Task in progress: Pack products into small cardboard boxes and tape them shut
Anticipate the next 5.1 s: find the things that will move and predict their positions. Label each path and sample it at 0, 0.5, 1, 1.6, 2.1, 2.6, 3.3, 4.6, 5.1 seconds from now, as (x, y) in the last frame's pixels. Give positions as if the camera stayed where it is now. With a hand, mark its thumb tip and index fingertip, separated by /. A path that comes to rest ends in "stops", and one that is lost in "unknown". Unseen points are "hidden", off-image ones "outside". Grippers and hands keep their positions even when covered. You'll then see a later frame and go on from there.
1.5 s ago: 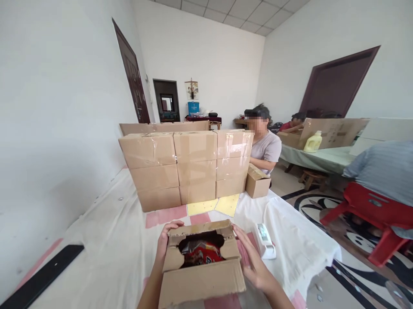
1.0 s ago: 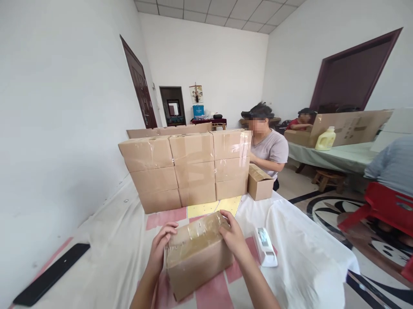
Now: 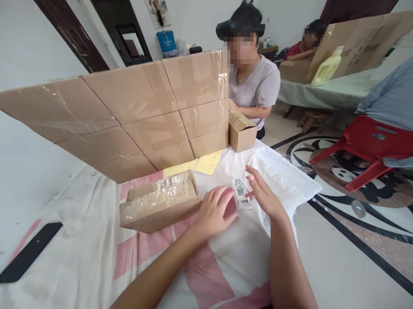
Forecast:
left hand: (234, 217)/(235, 197) (242, 214)/(241, 186) (244, 217)/(243, 186) (245, 219)/(243, 187) (242, 217)/(242, 187) (241, 214)/(241, 187) (240, 215)/(241, 189) stops
right hand: (249, 177)/(245, 166) (254, 173)/(246, 171) (247, 177)/(239, 177) (247, 188)/(242, 193) (248, 189)/(248, 192) (243, 199)/(241, 187) (249, 203)/(248, 207) (252, 207)/(242, 218) (244, 205)/(240, 212)

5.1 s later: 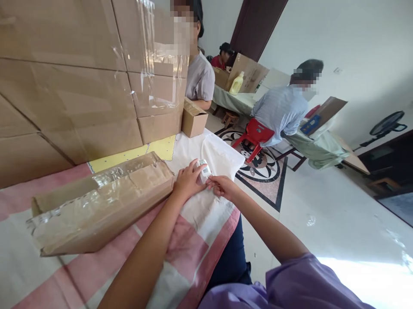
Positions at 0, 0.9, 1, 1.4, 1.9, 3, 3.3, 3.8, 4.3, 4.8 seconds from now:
small cardboard box: (103, 204) (103, 204) (103, 204) (103, 204) (103, 204) (103, 204) (103, 204) (129, 197) (126, 194) (126, 193)
left hand: (207, 183)/(206, 166) (206, 184)/(207, 166) (205, 184)/(207, 166) (206, 184)/(207, 166) (206, 183)/(207, 167) (209, 202)/(211, 193) (178, 234)/(186, 236) (83, 248)/(83, 260) (44, 210)/(22, 233) (63, 207)/(54, 215)
right hand: (209, 176)/(207, 182) (212, 175)/(209, 181) (212, 176)/(209, 181) (212, 180)/(210, 183) (210, 179)/(210, 184) (203, 204)/(200, 206) (188, 236)/(181, 244) (166, 170)/(149, 160) (156, 169)/(141, 158) (155, 168)/(142, 159)

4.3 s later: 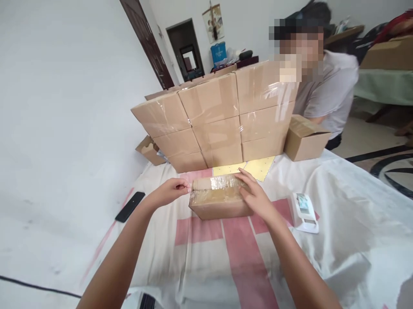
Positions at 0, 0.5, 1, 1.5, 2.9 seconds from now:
left hand: (192, 189)/(186, 195) (197, 190)/(194, 192) (196, 185)/(196, 189) (194, 180)/(193, 182) (196, 188)/(199, 188)
right hand: (241, 187)/(234, 175) (241, 187)/(234, 176) (240, 186)/(234, 177) (242, 185)/(234, 177) (228, 195)/(223, 195)

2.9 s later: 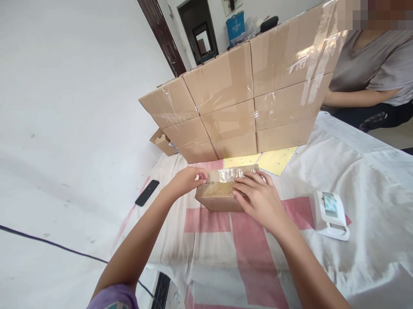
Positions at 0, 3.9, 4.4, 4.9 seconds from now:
small cardboard box: (227, 189) (218, 190) (222, 190) (222, 186)
right hand: (236, 190)/(231, 189) (235, 201)/(240, 184) stops

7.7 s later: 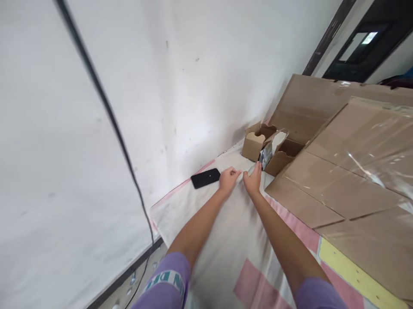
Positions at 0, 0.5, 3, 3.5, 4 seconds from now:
small cardboard box: (257, 142) (254, 141) hidden hidden outside
white product pouch: (270, 149) (271, 146) outside outside outside
left hand: (243, 170)/(238, 172) (244, 141)/(244, 146) unknown
right hand: (248, 170)/(257, 160) (252, 161)/(252, 154) unknown

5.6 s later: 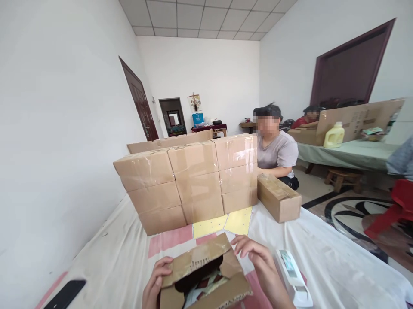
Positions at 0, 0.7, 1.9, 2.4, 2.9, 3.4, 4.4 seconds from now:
small cardboard box: (203, 279) (199, 290) (196, 271) (197, 271) (197, 272) (197, 272) (200, 255)
right hand: (248, 252)/(240, 262) (226, 260)/(221, 243) unknown

